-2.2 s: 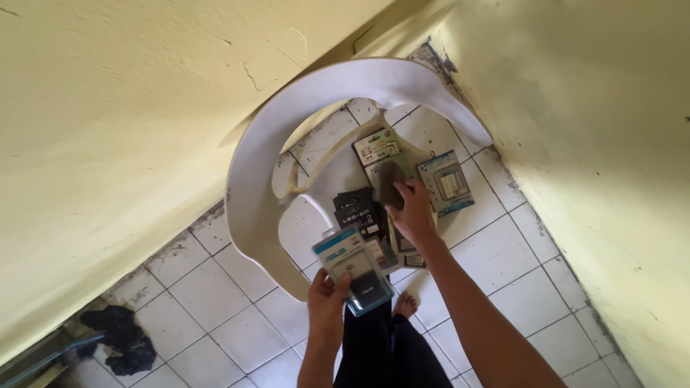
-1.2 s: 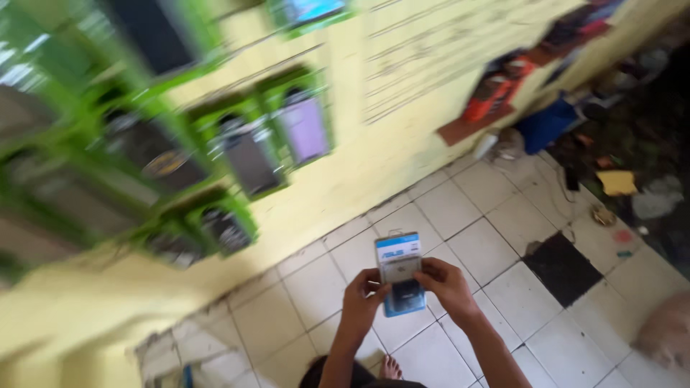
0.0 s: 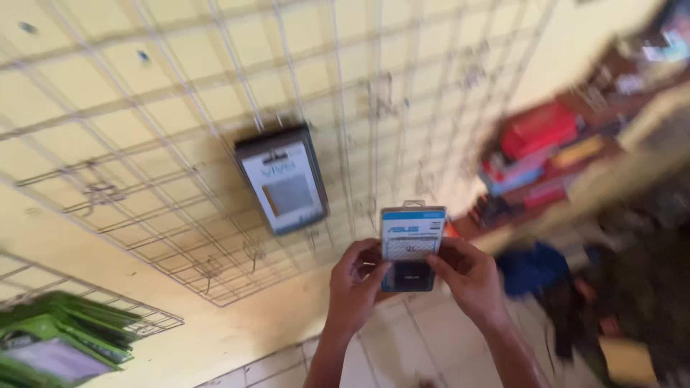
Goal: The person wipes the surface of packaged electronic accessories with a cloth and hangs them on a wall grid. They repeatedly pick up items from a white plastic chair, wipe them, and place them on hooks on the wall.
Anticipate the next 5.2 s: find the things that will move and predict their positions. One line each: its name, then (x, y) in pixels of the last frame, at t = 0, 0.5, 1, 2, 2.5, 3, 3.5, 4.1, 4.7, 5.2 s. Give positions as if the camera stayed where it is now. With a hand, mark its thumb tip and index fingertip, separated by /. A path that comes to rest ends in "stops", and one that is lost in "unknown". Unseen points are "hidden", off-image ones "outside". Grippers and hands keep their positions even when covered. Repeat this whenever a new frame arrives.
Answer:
blue ASUS battery package: (411, 248) (397, 166) (373, 148) hidden hidden hidden hidden hidden hidden hidden
left hand: (388, 266)/(382, 245) (381, 185)/(361, 168) (363, 166)/(349, 158) outside outside outside outside outside outside outside
right hand: (431, 259)/(431, 245) (415, 169)/(410, 161) (390, 155)/(390, 150) outside outside outside outside outside outside outside

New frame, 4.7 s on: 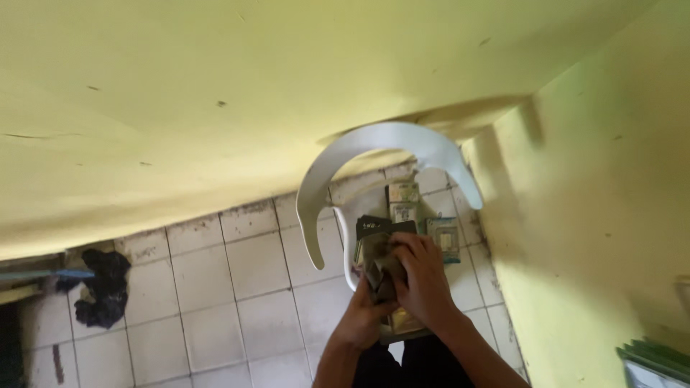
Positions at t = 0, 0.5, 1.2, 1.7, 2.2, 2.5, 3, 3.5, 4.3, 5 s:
grey-brown wiping cloth: (379, 262) (377, 274) (376, 319) (405, 375) (456, 329) (530, 337) outside (436, 287) (402, 254) (472, 372)
black Log-On battery package: (388, 246) (380, 262) (358, 275) (373, 290) (393, 294) (394, 323) (337, 296) (324, 291) (367, 297) outside
left hand: (397, 305)/(385, 260) (394, 321)/(370, 249) (361, 318)/(356, 242) (345, 294)/(388, 265) (371, 312)/(388, 274) (350, 313)/(409, 290) (281, 281)/(353, 263) (279, 268)/(348, 266) (348, 291)/(350, 280) outside
right hand: (398, 276)/(395, 258) (392, 305)/(373, 269) (401, 340)/(376, 305) (391, 370)/(413, 327) (435, 315)/(427, 312) (502, 325)/(503, 288) outside/(328, 362) (431, 282)/(439, 271) (415, 259)/(424, 250) outside

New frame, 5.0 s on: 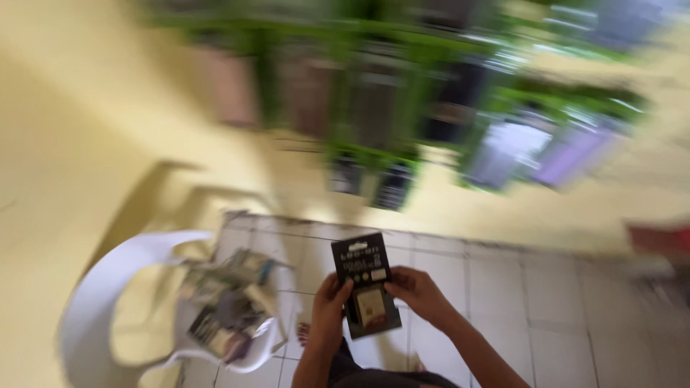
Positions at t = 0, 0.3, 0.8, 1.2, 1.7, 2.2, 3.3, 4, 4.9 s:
black Log-On battery package: (365, 285) (518, 321) outside outside outside outside outside hidden hidden
left hand: (350, 286)/(351, 276) (513, 314)/(509, 301) outside outside outside outside outside outside (246, 380)/(238, 376)
right hand: (387, 286)/(381, 279) (545, 331)/(539, 320) outside outside outside outside outside (517, 331)/(508, 329) (267, 319)/(266, 316)

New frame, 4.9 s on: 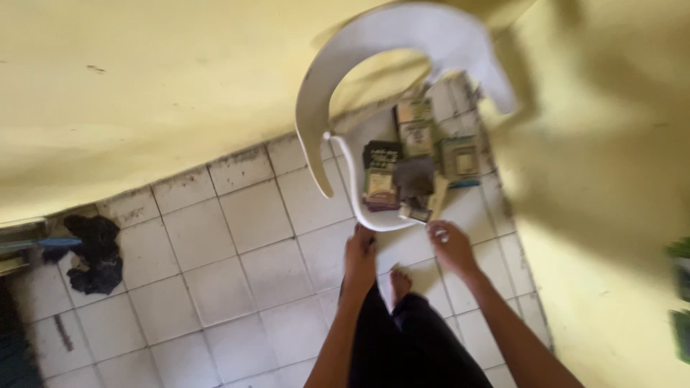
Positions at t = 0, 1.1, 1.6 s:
grey-brown wiping cloth: (414, 176) (421, 164) (520, 214)
black Log-On battery package: (381, 178) (392, 180) (462, 240)
left hand: (371, 248)/(368, 236) (383, 196)/(385, 181) (460, 222)/(482, 210)
right hand: (430, 232)/(429, 225) (426, 180)/(436, 173) (491, 270)/(542, 237)

